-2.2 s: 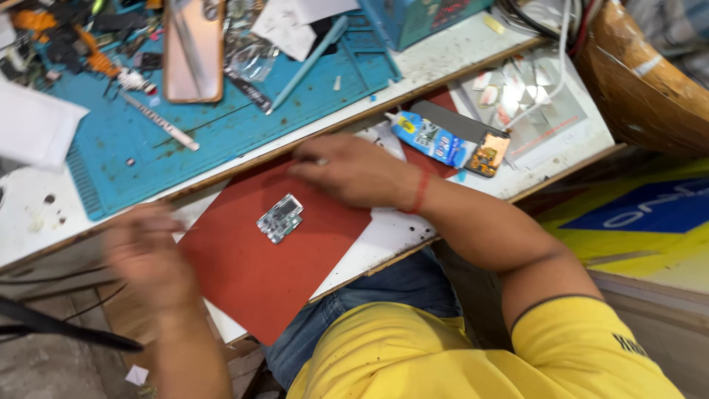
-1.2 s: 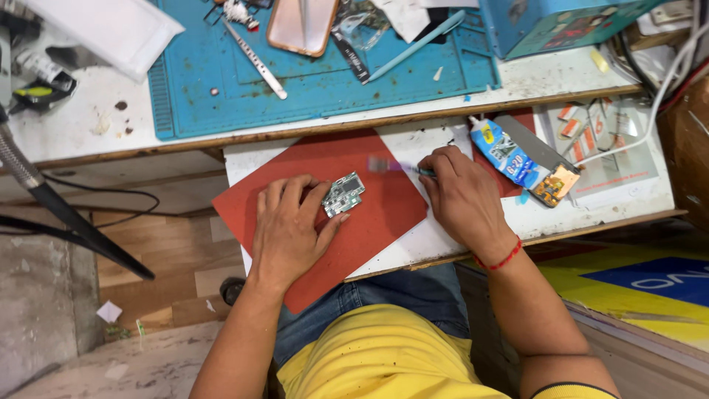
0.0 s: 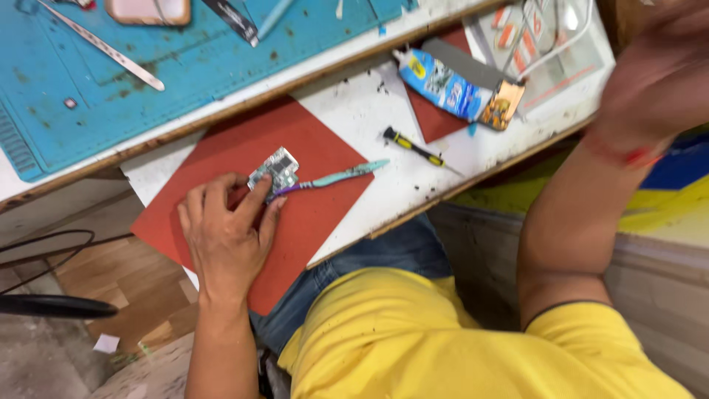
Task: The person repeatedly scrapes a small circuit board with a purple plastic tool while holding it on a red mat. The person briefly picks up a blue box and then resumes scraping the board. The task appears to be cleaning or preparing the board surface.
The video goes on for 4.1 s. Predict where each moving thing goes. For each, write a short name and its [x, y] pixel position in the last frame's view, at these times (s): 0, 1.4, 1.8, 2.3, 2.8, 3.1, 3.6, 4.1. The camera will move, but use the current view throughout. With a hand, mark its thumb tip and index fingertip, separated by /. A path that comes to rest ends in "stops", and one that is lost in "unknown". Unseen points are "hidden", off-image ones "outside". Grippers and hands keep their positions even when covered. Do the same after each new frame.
small green circuit board: [275, 173] [264, 172] [261, 174] [264, 174] [263, 177] [266, 174] [276, 175] [294, 169]
purple and teal toothbrush: [330, 180] [318, 194] [312, 198] [319, 190] [318, 170] [324, 171] [326, 189] [332, 189]
left hand: [280, 201]/[267, 181] [283, 193]/[235, 155] [283, 199]/[239, 158] [282, 199]/[245, 175] [283, 202]/[246, 177] [283, 196]/[251, 174] [287, 194]/[253, 174] [297, 191]/[269, 171]
right hand: [639, 11]/outside [354, 196]/[304, 169] [348, 198]/[299, 174] [348, 196]/[302, 172] [346, 187]/[301, 161] [353, 196]/[304, 168] [351, 197]/[313, 174] [360, 185]/[316, 165]

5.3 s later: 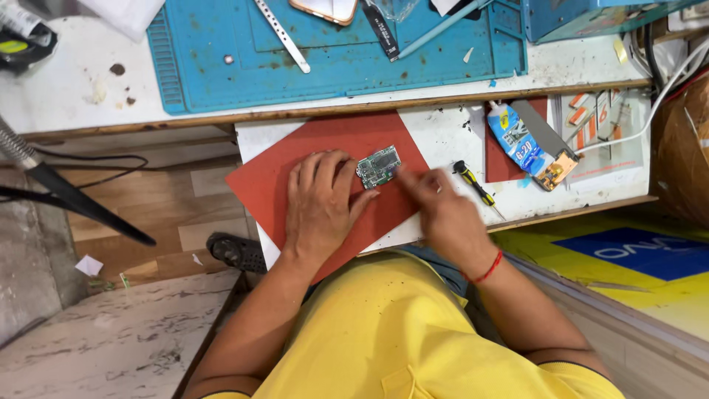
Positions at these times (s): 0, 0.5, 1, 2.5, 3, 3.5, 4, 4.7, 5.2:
purple and teal toothbrush: [413, 186] [415, 178] [414, 175] [406, 166] [404, 162] [406, 163] [398, 186] [403, 183] [404, 193]
right hand: [427, 201]/[400, 167] [420, 209]/[396, 168] [423, 206]/[399, 167] [420, 186]/[396, 153] [417, 182]/[395, 147] [420, 187]/[397, 150] [416, 202]/[385, 166] [422, 204]/[389, 167] [423, 200]/[391, 167]

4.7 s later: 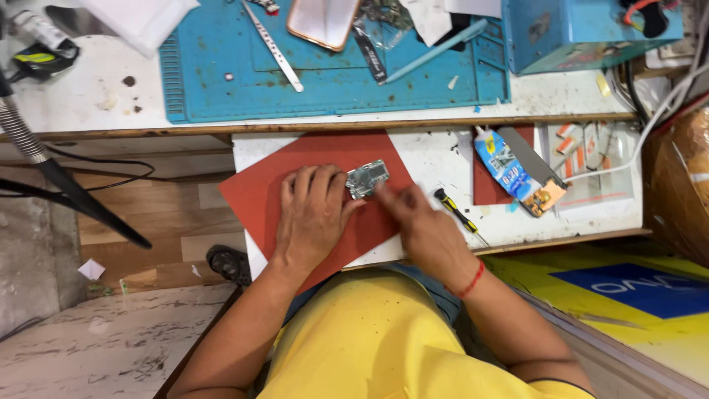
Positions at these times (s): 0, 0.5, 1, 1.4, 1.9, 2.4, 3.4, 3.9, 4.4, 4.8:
purple and teal toothbrush: [393, 204] [394, 213] [389, 215] [386, 215] [383, 206] [378, 207] [382, 205] [386, 204] [391, 203] [379, 210]
right hand: [412, 225]/[380, 187] [413, 222]/[382, 188] [406, 230]/[379, 195] [406, 225]/[373, 194] [407, 218]/[377, 179] [399, 214]/[371, 176] [399, 211]/[371, 174] [400, 212]/[375, 177] [401, 214]/[375, 179] [402, 219]/[373, 184]

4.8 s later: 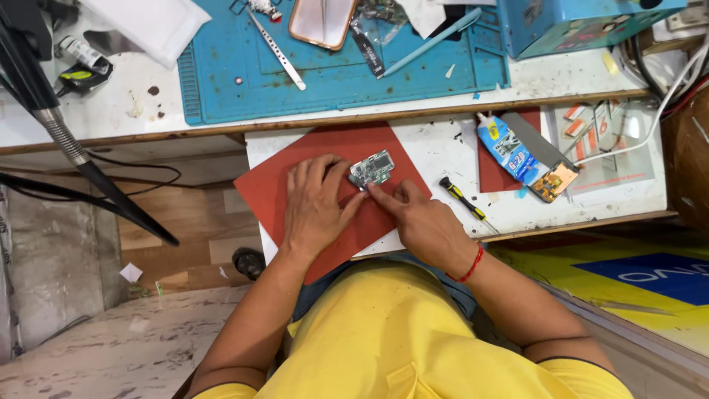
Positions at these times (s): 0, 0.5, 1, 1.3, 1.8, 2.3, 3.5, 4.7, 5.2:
purple and teal toothbrush: [388, 202] [392, 199] [403, 205] [406, 199] [399, 197] [394, 203] [390, 200] [399, 184] [400, 183]
right hand: [410, 210]/[380, 176] [416, 206]/[383, 173] [416, 213]/[391, 172] [416, 210]/[394, 169] [415, 211]/[389, 171] [421, 209]/[387, 179] [409, 205]/[383, 171] [407, 195]/[384, 162] [412, 196]/[386, 159]

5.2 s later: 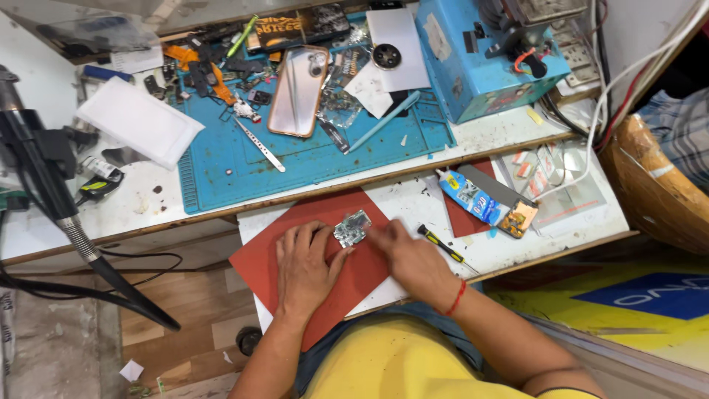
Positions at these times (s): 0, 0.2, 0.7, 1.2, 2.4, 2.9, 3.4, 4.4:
purple and teal toothbrush: [383, 242] [388, 228] [388, 230] [386, 229] [391, 235] [391, 251] [384, 256] [382, 262]
right hand: [396, 252]/[367, 222] [397, 252]/[371, 223] [396, 250]/[371, 224] [397, 251]/[369, 226] [404, 253]/[374, 228] [406, 259]/[375, 230] [401, 262]/[370, 235] [407, 274]/[371, 239]

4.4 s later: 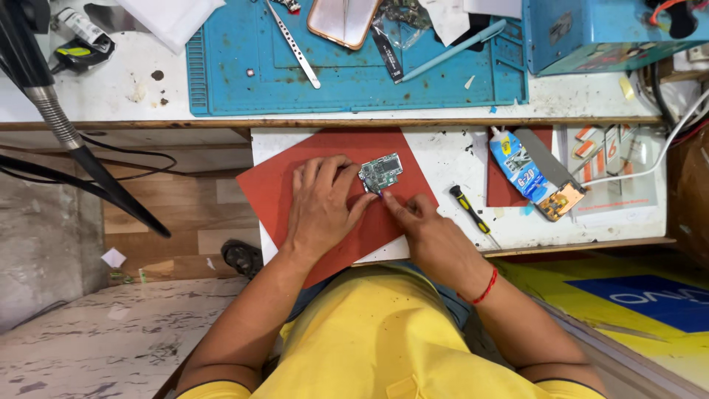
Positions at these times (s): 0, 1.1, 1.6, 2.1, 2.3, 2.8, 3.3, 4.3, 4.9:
purple and teal toothbrush: [400, 212] [412, 183] [408, 178] [409, 183] [394, 201] [395, 202] [398, 204] [422, 182] [405, 204]
right hand: [424, 229]/[395, 185] [418, 212]/[393, 176] [410, 198]/[390, 164] [415, 204]/[392, 167] [410, 201]/[384, 170] [410, 206]/[384, 175] [411, 216]/[384, 179] [429, 209]/[402, 177] [422, 210]/[391, 181]

